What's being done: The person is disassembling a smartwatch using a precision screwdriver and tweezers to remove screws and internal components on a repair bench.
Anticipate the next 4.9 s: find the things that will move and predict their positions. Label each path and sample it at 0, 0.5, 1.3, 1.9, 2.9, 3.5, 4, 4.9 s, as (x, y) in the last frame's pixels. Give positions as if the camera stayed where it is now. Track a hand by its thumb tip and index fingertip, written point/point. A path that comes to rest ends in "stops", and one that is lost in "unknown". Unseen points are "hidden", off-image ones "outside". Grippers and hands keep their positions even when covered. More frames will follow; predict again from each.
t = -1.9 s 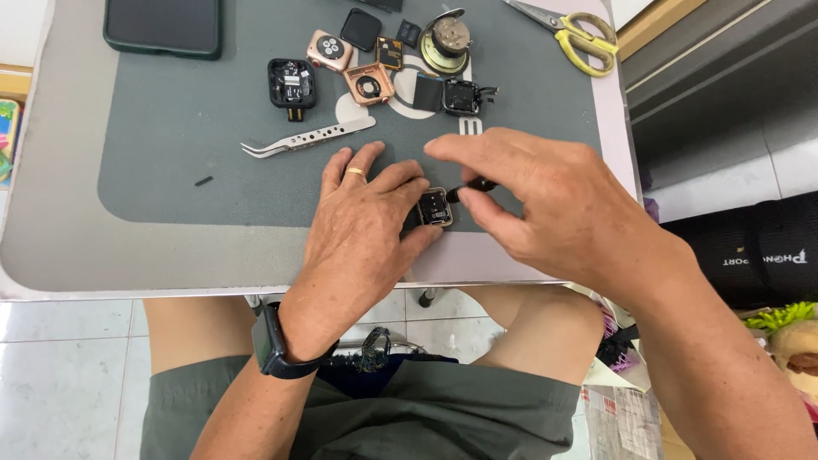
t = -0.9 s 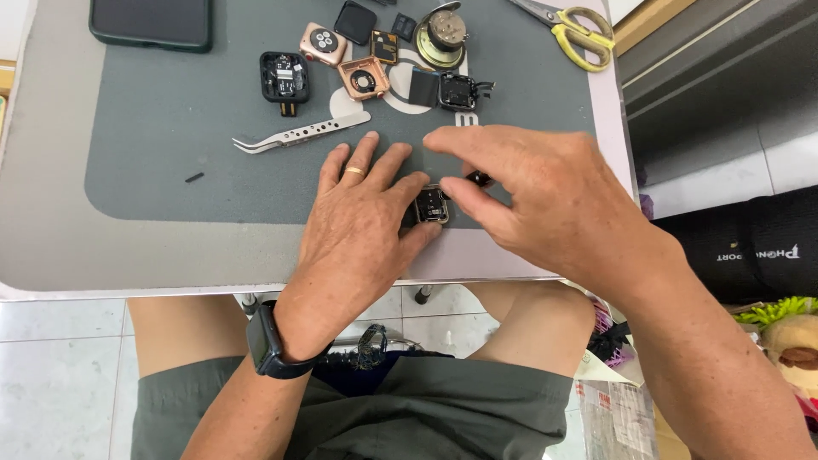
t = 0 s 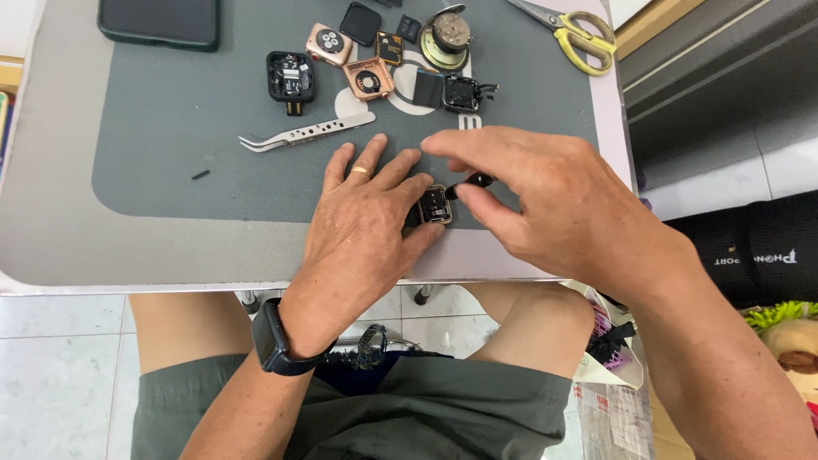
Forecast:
right hand: (467, 187)/(430, 144) (459, 190)/(429, 151) (456, 186)/(434, 151) (464, 189)/(430, 152) (467, 176)/(425, 142) (458, 177)/(438, 154) (467, 187)/(446, 129) (476, 189)/(438, 149)

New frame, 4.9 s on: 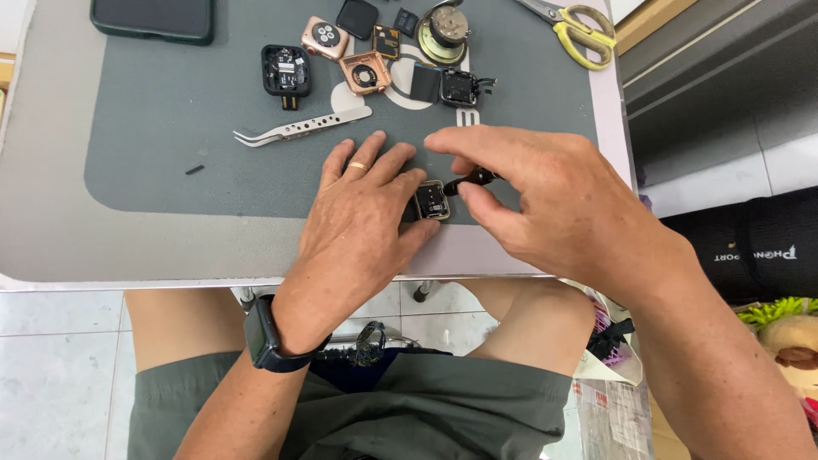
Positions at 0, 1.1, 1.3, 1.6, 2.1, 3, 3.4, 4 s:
right hand: (472, 184)/(433, 143) (465, 186)/(423, 142) (465, 182)/(432, 141) (458, 181)/(438, 143) (464, 185)/(424, 146) (461, 188)/(421, 150) (469, 184)/(418, 147) (453, 177)/(433, 138)

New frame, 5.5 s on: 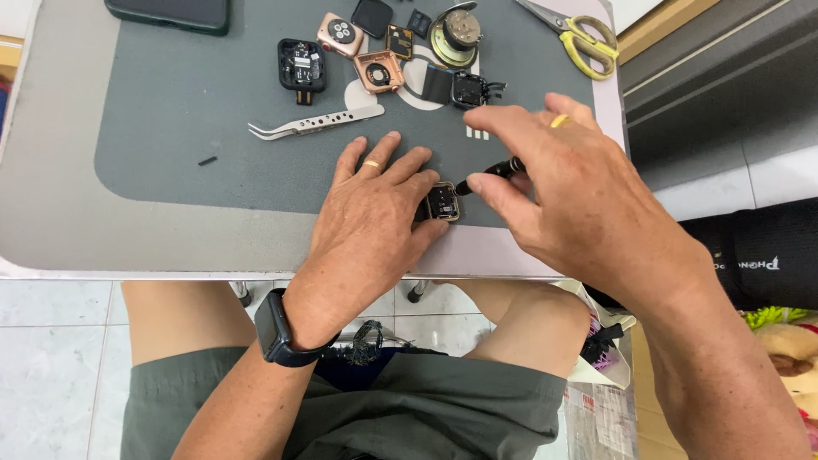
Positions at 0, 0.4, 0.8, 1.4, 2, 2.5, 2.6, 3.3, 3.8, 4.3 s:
right hand: (478, 187)/(467, 122) (520, 182)/(452, 133) (468, 203)/(447, 139) (482, 191)/(441, 140) (476, 182)/(491, 177) (483, 186)/(450, 157) (482, 191)/(446, 154) (482, 187)/(443, 152) (472, 184)/(453, 147) (483, 179)/(447, 148)

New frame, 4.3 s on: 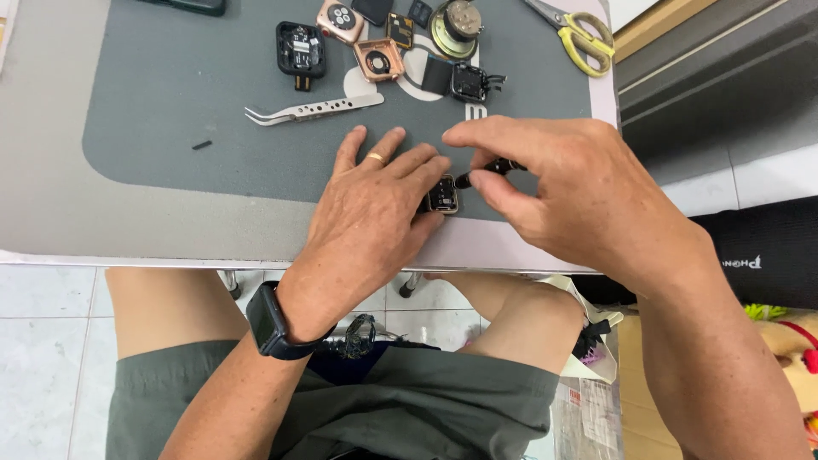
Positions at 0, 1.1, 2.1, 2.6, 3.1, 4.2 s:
left hand: (434, 211)/(443, 162) (436, 215)/(427, 176) stops
right hand: (486, 169)/(451, 136) (498, 170)/(453, 117) (476, 171)/(444, 113) (477, 174)/(438, 128) (482, 180)/(434, 128) (483, 181)/(441, 133)

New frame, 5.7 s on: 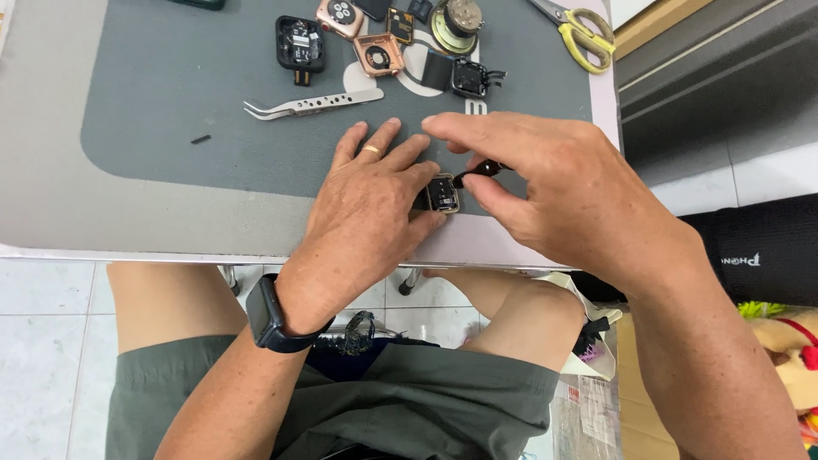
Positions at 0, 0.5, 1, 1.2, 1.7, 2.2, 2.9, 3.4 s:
black precision screwdriver: (483, 169) (495, 163) (491, 169) (492, 172) (497, 171) (489, 171) (507, 167) (492, 177)
right hand: (479, 174)/(432, 125) (472, 166)/(446, 118) (478, 173)/(442, 122) (472, 178)/(440, 129) (476, 174)/(448, 134) (484, 179)/(440, 129) (489, 175)/(465, 130) (489, 188)/(447, 140)

